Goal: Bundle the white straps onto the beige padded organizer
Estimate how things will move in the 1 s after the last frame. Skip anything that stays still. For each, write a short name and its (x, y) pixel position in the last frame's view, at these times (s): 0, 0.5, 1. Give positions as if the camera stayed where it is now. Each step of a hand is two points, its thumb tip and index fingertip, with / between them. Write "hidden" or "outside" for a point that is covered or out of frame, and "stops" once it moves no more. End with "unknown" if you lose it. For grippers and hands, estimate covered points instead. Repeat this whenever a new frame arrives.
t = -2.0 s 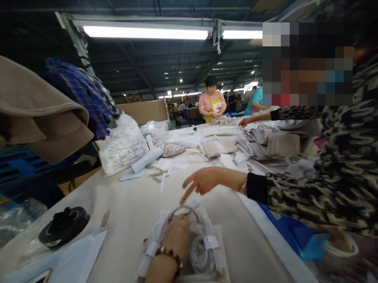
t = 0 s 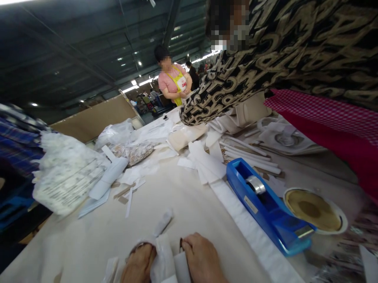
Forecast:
bundle of coiled white straps: (155, 267) (164, 242) (163, 256)

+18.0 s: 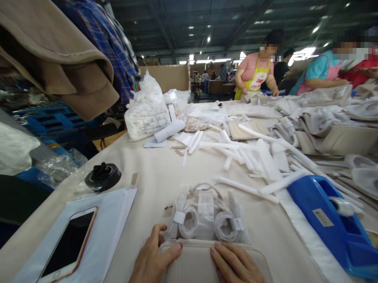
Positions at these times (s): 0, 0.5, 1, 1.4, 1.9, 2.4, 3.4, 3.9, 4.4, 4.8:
beige padded organizer: (207, 267) (211, 273) (210, 274) (209, 277) (211, 277) outside stops
translucent white wrapping strip: (206, 211) (205, 210) (202, 215) (211, 223) (215, 251) (197, 220) (209, 233) (210, 241) (210, 247) (214, 258)
left hand: (174, 244)/(165, 230) (201, 207)/(213, 201) (201, 201)/(208, 198) (207, 218)/(209, 223) (213, 231)/(211, 240) (201, 219)/(208, 216) (204, 227)/(206, 237) (207, 240)/(211, 249) (208, 255)/(210, 260) (213, 272)/(216, 268)
right hand: (224, 264)/(211, 251) (227, 272)/(213, 254) (228, 271)/(213, 254) (227, 272)/(212, 256) (228, 275)/(211, 261) (215, 248)/(207, 252) (200, 226)/(196, 218) (215, 217)/(206, 212) (210, 223)/(206, 233) (218, 230)/(209, 241)

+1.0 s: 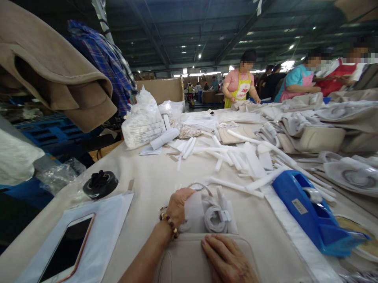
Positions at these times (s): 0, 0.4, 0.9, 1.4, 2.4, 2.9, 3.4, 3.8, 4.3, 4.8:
beige padded organizer: (202, 263) (200, 265) (202, 264) (203, 278) stops
translucent white wrapping strip: (194, 211) (202, 217) (206, 242) (189, 214) (200, 226) (201, 233) (201, 238) (204, 246) (206, 248) (206, 268)
left hand: (193, 198)/(199, 196) (198, 212)/(200, 216) (203, 224)/(202, 232) (192, 212)/(199, 210) (195, 219)/(197, 228) (196, 229)/(201, 238) (197, 240)/(200, 248) (200, 252)/(205, 253) (204, 261)/(207, 266) outside/(208, 263)
right hand: (216, 257)/(203, 243) (215, 257)/(201, 244) (215, 258)/(201, 248) (204, 236)/(198, 242) (192, 221)/(189, 215) (207, 213)/(198, 209) (202, 218)/(198, 227) (208, 223)/(200, 232) (205, 223)/(198, 230) (194, 233)/(193, 232)

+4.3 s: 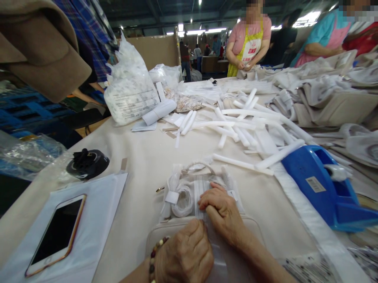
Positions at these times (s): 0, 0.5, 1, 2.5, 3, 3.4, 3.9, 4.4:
translucent white wrapping strip: (211, 233) (211, 253) (203, 236) (205, 277) (210, 276) (209, 266) (205, 251) (202, 239)
left hand: (211, 251)/(212, 251) (205, 271)/(213, 246) outside/(214, 276) (208, 280)/(212, 254) (208, 280)/(212, 252) (209, 278)/(213, 251) (201, 274)/(207, 263) (197, 268)/(205, 267)
right hand: (210, 206)/(202, 214) (197, 216)/(196, 215) (208, 255)/(199, 243) unknown

